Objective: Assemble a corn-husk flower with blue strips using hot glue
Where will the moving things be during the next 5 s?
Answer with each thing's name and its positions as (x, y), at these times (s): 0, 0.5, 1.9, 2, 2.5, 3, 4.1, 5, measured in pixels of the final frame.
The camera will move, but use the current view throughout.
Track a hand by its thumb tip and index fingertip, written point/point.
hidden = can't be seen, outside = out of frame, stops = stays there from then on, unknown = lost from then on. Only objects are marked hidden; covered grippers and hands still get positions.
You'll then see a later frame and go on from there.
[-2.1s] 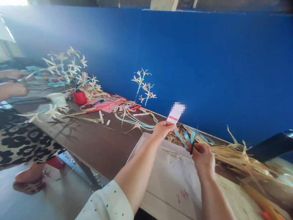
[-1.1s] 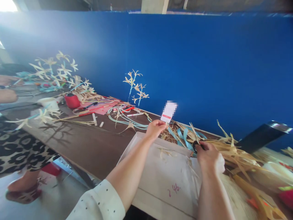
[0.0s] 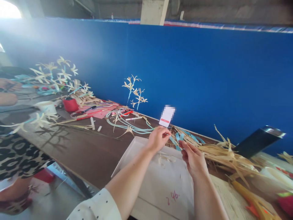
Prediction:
small corn-husk flower piece: (171, 134) (176, 144) (178, 143) (178, 144) (168, 137) (165, 137) (173, 134) (172, 135)
left hand: (170, 135)/(170, 135) (173, 141)/(177, 140) (179, 146)/(177, 143) (179, 146)/(177, 144) (169, 139)/(169, 140) (166, 138)/(167, 138) (172, 136)/(171, 137) (172, 136)/(172, 140)
right hand: (183, 141)/(180, 142) (175, 145)/(176, 146) (181, 142)/(182, 143) (181, 142)/(182, 143) (198, 141)/(198, 141) (180, 148)/(182, 147) (178, 141)/(176, 136) (180, 140)/(178, 134)

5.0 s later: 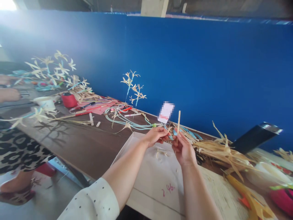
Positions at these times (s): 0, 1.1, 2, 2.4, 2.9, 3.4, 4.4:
small corn-husk flower piece: (169, 131) (167, 135) (167, 133) (168, 135) (165, 132) (163, 131) (165, 133)
narrow corn-husk strip: (179, 122) (168, 129) (167, 130) (172, 129) (166, 132) (187, 127) (168, 130)
left hand: (169, 132)/(169, 135) (170, 134)/(169, 136) (167, 134)/(167, 137) (168, 135)/(167, 138) (166, 134)/(166, 136) stops
right hand: (178, 135)/(176, 130) (171, 135)/(170, 133) (170, 136)/(169, 131) (175, 135)/(175, 132) (168, 137)/(167, 132) (184, 135)/(186, 132) (172, 137)/(170, 131)

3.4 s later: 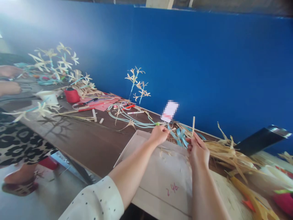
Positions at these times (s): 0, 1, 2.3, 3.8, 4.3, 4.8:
narrow corn-husk strip: (193, 127) (173, 130) (171, 129) (171, 131) (175, 129) (171, 129)
right hand: (190, 135)/(192, 132) (177, 137)/(175, 131) (173, 136)/(174, 131) (173, 136)/(173, 130) (177, 135)/(177, 131) (174, 136)/(173, 131)

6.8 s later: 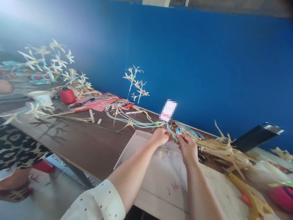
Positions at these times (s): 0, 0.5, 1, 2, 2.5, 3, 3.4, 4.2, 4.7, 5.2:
small corn-husk flower piece: (170, 134) (174, 134) (165, 129) (163, 130) (164, 129) (164, 128) (173, 140) (168, 141) (171, 141) (176, 137)
left hand: (170, 134)/(172, 137) (174, 135)/(174, 134) (167, 130)/(168, 130) (163, 130)/(165, 132) (164, 130)/(165, 130) (164, 131)/(166, 131) (174, 145)/(176, 145) (164, 146)/(166, 148) (168, 144)/(170, 145) (178, 135)/(176, 134)
right hand: (178, 134)/(176, 135) (175, 135)/(174, 136) (192, 137)/(192, 135) (206, 132)/(205, 128) (218, 162)/(217, 156) (200, 154)/(198, 151) (185, 149)/(185, 146) (181, 143)/(182, 142) stops

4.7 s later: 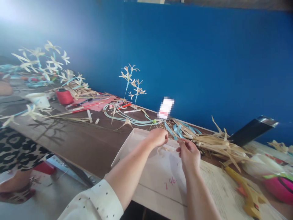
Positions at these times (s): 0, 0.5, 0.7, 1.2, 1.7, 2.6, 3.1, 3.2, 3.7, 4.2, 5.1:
small corn-husk flower piece: (168, 137) (172, 133) (173, 134) (175, 136) (174, 133) (172, 131) (171, 125) (171, 126) (172, 128) (173, 130) (169, 132)
left hand: (165, 140)/(167, 141) (174, 131)/(173, 130) (174, 132)/(174, 131) (176, 137)/(176, 135) (174, 135)/(172, 132) (174, 135)/(172, 133) (170, 127)/(170, 127) (170, 127)/(170, 127) (171, 129)/(173, 129) (175, 130)/(173, 131) (171, 131)/(169, 137)
right hand: (179, 140)/(179, 139) (177, 139)/(177, 140) (178, 139)/(178, 139) (180, 138)/(180, 139) (182, 135)/(182, 138) (181, 148)/(180, 149) (174, 125)/(174, 125) (173, 126)/(173, 125) (174, 128)/(175, 127) (177, 128)/(176, 130) (175, 128)/(175, 132)

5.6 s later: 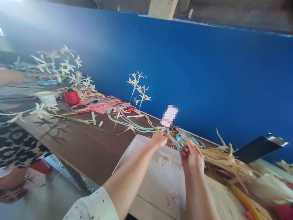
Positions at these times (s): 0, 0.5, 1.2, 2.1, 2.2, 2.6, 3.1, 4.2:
small corn-husk flower piece: (167, 137) (174, 137) (176, 144) (172, 144) (171, 143) (164, 141) (173, 137) (176, 140)
left hand: (168, 136)/(169, 141) (174, 137)/(173, 137) (176, 144)/(175, 146) (171, 144)/(170, 144) (170, 144)/(170, 144) (170, 143)/(168, 144) (172, 137)/(172, 138) (176, 141)/(175, 143)
right hand: (188, 140)/(190, 144) (183, 140)/(183, 143) (180, 140)/(180, 144) unknown

